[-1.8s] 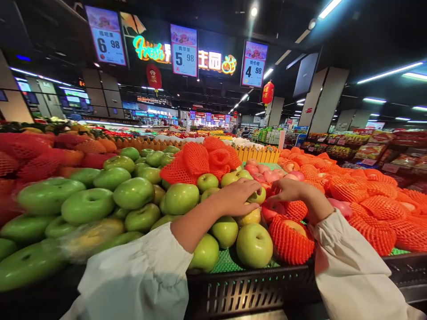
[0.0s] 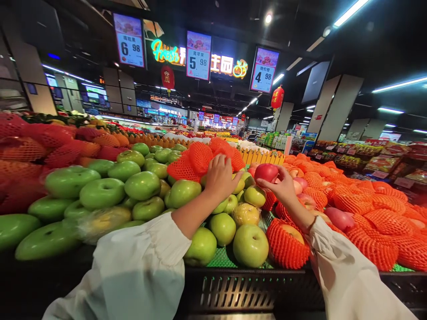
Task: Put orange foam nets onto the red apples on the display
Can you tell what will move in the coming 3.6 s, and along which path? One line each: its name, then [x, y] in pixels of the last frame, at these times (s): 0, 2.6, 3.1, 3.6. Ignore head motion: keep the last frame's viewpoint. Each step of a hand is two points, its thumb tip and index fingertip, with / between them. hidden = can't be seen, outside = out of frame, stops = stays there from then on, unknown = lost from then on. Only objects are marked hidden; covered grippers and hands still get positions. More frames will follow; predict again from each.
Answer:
red apple: [266, 174] [257, 179] [257, 179] [252, 172]
orange foam net: [225, 158] [291, 184] [290, 183] [284, 163]
left hand: [244, 170]/[231, 160] [260, 200]/[269, 163] [266, 196]/[266, 170] [260, 183]/[257, 161]

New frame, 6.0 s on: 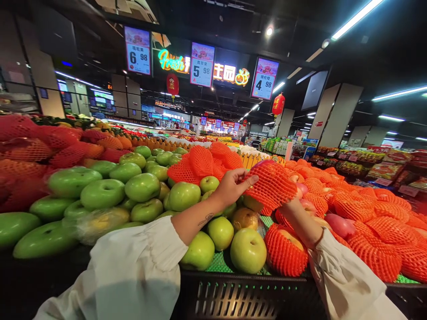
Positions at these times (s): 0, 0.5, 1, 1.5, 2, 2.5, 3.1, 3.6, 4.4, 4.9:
red apple: [268, 180] [257, 189] [256, 185] [254, 183] [248, 182] [249, 183] [254, 187] [266, 178] [258, 190] [261, 184]
orange foam net: [271, 184] [259, 189] [261, 185] [259, 182] [255, 182] [254, 183] [255, 187] [265, 178] [258, 190] [261, 184]
left hand: [264, 176]/[247, 183] [247, 168]/[241, 177] [261, 184]/[257, 175] [257, 180]/[250, 173] [251, 174]/[251, 172] [251, 173]/[251, 176] [257, 184]/[252, 172] [254, 170]/[243, 173] [254, 168]/[243, 176] [261, 205]/[261, 165]

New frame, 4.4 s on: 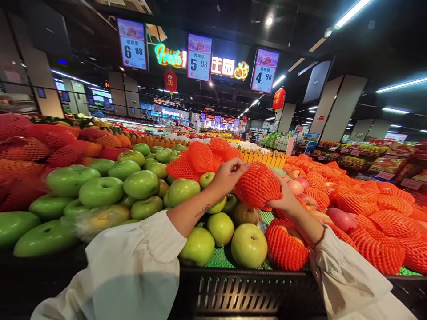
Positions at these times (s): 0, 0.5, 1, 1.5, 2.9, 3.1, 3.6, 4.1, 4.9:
red apple: [258, 185] [261, 179] [265, 187] [264, 184] [280, 199] [279, 201] [277, 204] [274, 202] [274, 205]
orange foam net: [258, 185] [261, 179] [264, 187] [264, 184] [280, 199] [279, 201] [277, 204] [274, 202] [274, 205]
left hand: [254, 163]/[243, 171] [262, 201]/[261, 159] [258, 209]/[262, 167] [258, 207]/[259, 165] [257, 201]/[262, 190] [257, 202]/[262, 190] [258, 202]/[262, 190] [254, 206]/[257, 187] [254, 206]/[261, 189]
right hand: [260, 202]/[261, 170] [262, 188]/[261, 164] unknown

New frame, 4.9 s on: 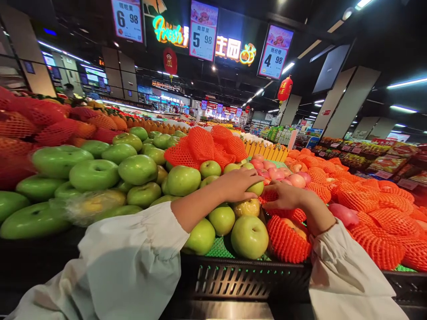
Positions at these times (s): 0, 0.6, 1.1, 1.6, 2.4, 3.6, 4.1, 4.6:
red apple: [275, 198] [271, 200] [274, 202] [277, 202] [282, 205] stops
orange foam net: [275, 198] [271, 200] [274, 202] [277, 202] [282, 205] stops
red apple: hidden hidden [278, 175] [278, 175] [283, 175] [288, 158] [279, 161] [264, 174]
orange foam net: [201, 144] [201, 144] [201, 144] [201, 144] [202, 143] [236, 151] [249, 166] [268, 145]
left hand: [256, 198]/[264, 181] [257, 198]/[265, 181] [256, 199]/[264, 181] [256, 194]/[262, 181] [205, 152]/[204, 148] [236, 167]/[237, 162] [236, 165]/[245, 163] [255, 193]/[260, 158]
right hand: [264, 206]/[263, 198] [259, 201]/[264, 194] [268, 213]/[263, 194] [267, 198]/[268, 189] [278, 183]/[283, 181] [298, 148]/[286, 161] [288, 150]/[271, 158] [261, 175]/[263, 160]

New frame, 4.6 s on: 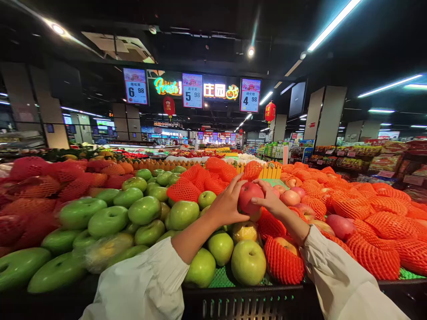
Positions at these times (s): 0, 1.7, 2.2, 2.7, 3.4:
red apple: [251, 198] [237, 185] [244, 193] [238, 188] [240, 191]
orange foam net: [252, 172] [255, 230] [271, 210] [260, 195] [259, 200]
left hand: [248, 216]/[247, 183] [247, 183]/[243, 180] [256, 201]/[252, 183] [243, 185]/[248, 184] [249, 188]/[248, 188]
right hand: [247, 200]/[251, 185] [251, 215]/[249, 208] [256, 193]/[263, 187] [277, 195]/[257, 172] [258, 194]/[255, 181]

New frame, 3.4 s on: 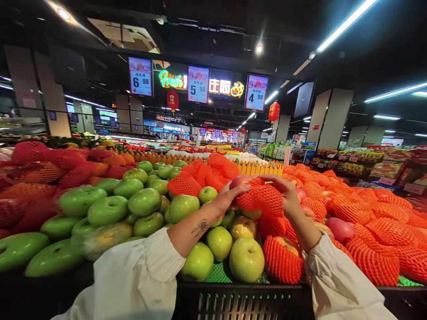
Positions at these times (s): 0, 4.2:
red apple: [242, 188] [252, 192]
right hand: [261, 193]/[258, 179] [270, 184]/[259, 179]

